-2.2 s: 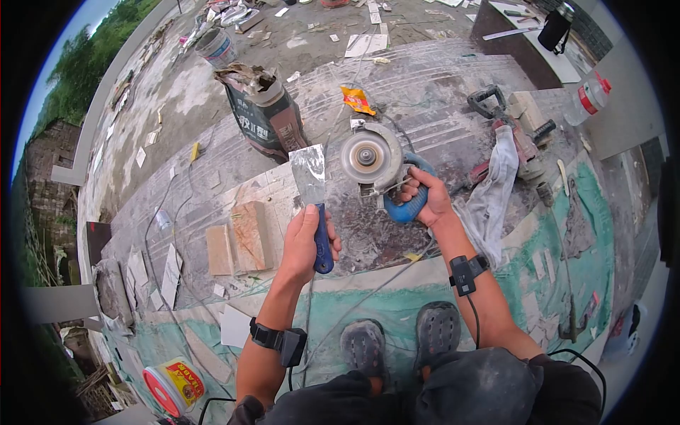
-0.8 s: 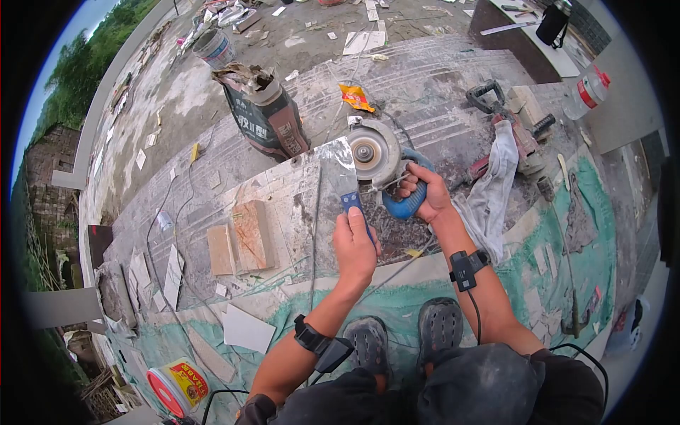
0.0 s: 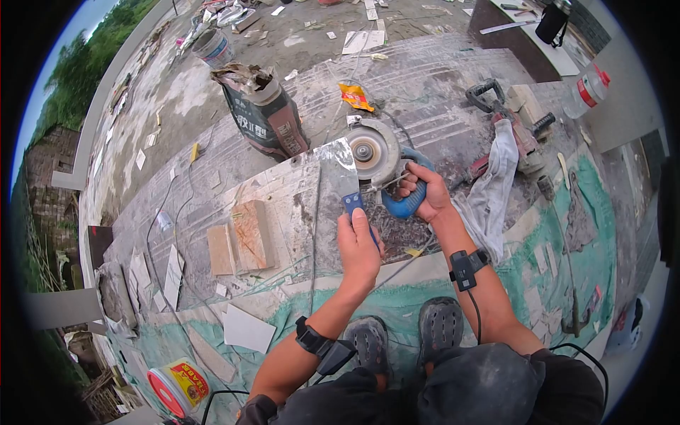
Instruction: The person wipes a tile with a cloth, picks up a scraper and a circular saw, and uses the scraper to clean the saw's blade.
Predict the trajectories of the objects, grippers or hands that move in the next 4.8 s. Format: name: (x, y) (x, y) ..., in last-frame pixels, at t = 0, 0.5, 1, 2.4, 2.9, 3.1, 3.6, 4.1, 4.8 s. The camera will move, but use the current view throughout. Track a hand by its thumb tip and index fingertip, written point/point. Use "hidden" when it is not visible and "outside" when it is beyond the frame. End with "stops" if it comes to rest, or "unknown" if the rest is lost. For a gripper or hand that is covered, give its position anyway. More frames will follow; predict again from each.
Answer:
metal scraper with blue handle: (350, 192) (344, 190) (346, 189) (343, 186) (339, 189) (338, 189) (343, 188) (339, 189) (333, 191)
left hand: (357, 209)/(365, 222) (348, 207)/(355, 222) (348, 206)/(356, 220) (346, 203)/(352, 220) (341, 206)/(348, 222) (341, 207)/(348, 222) (343, 206)/(350, 222) (343, 207)/(351, 222) (343, 208)/(345, 222)

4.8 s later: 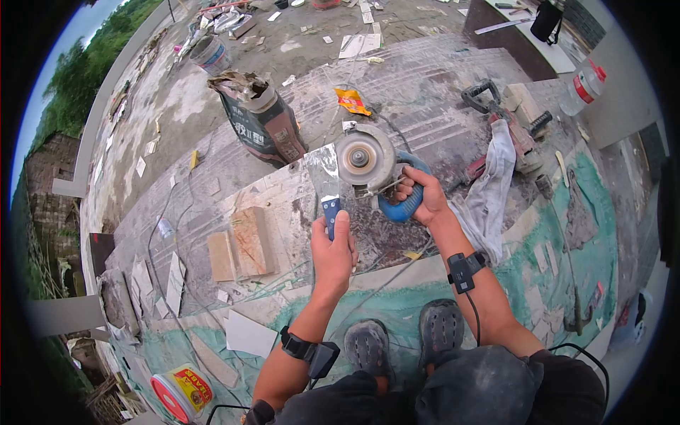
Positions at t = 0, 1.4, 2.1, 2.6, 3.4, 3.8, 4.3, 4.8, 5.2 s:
metal scraper with blue handle: (329, 197) (340, 190) (341, 195) (341, 196) (339, 199) (338, 200) (320, 215) (314, 216) (320, 215)

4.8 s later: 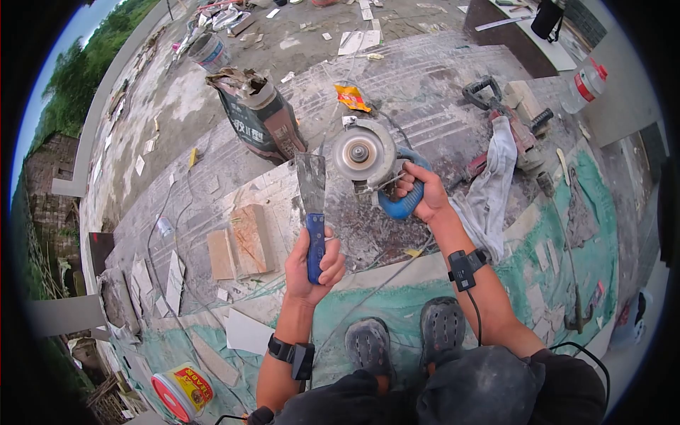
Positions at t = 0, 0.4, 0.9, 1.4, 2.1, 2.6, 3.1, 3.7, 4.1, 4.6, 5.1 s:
metal scraper with blue handle: (314, 214) (320, 212) (307, 211) (315, 207) (330, 179) (331, 178) (329, 178) (327, 179) (326, 180) (315, 182) (314, 187)
left hand: (301, 228)/(332, 233) (306, 229)/(340, 231) (293, 225)/(317, 228) (302, 218)/(319, 226) (325, 192)/(334, 203) (328, 192)/(335, 202) unknown

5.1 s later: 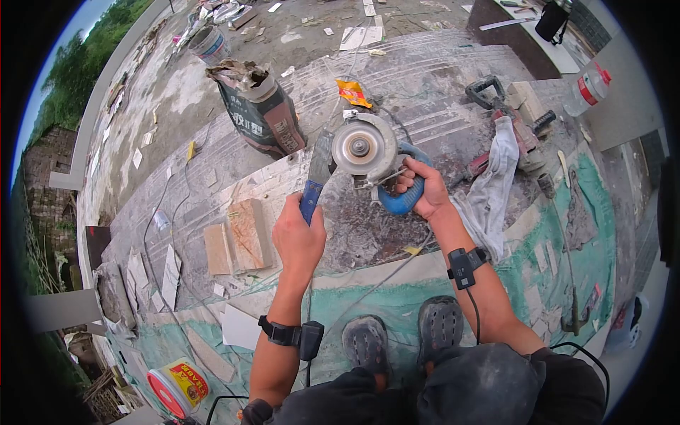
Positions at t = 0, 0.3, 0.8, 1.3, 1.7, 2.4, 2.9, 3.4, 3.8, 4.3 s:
metal scraper with blue handle: (314, 182) (289, 183) (261, 174) (330, 179) (335, 179) (332, 184) (324, 185) (324, 181) (326, 177) (334, 179)
left hand: (317, 208)/(302, 197) (270, 200)/(266, 183) (253, 190)/(243, 189) (324, 194)/(344, 209) (332, 193)/(348, 208) (329, 198)/(345, 213) (323, 201)/(337, 218) (329, 200)/(330, 214) (331, 197)/(330, 210) (329, 193)/(347, 210)

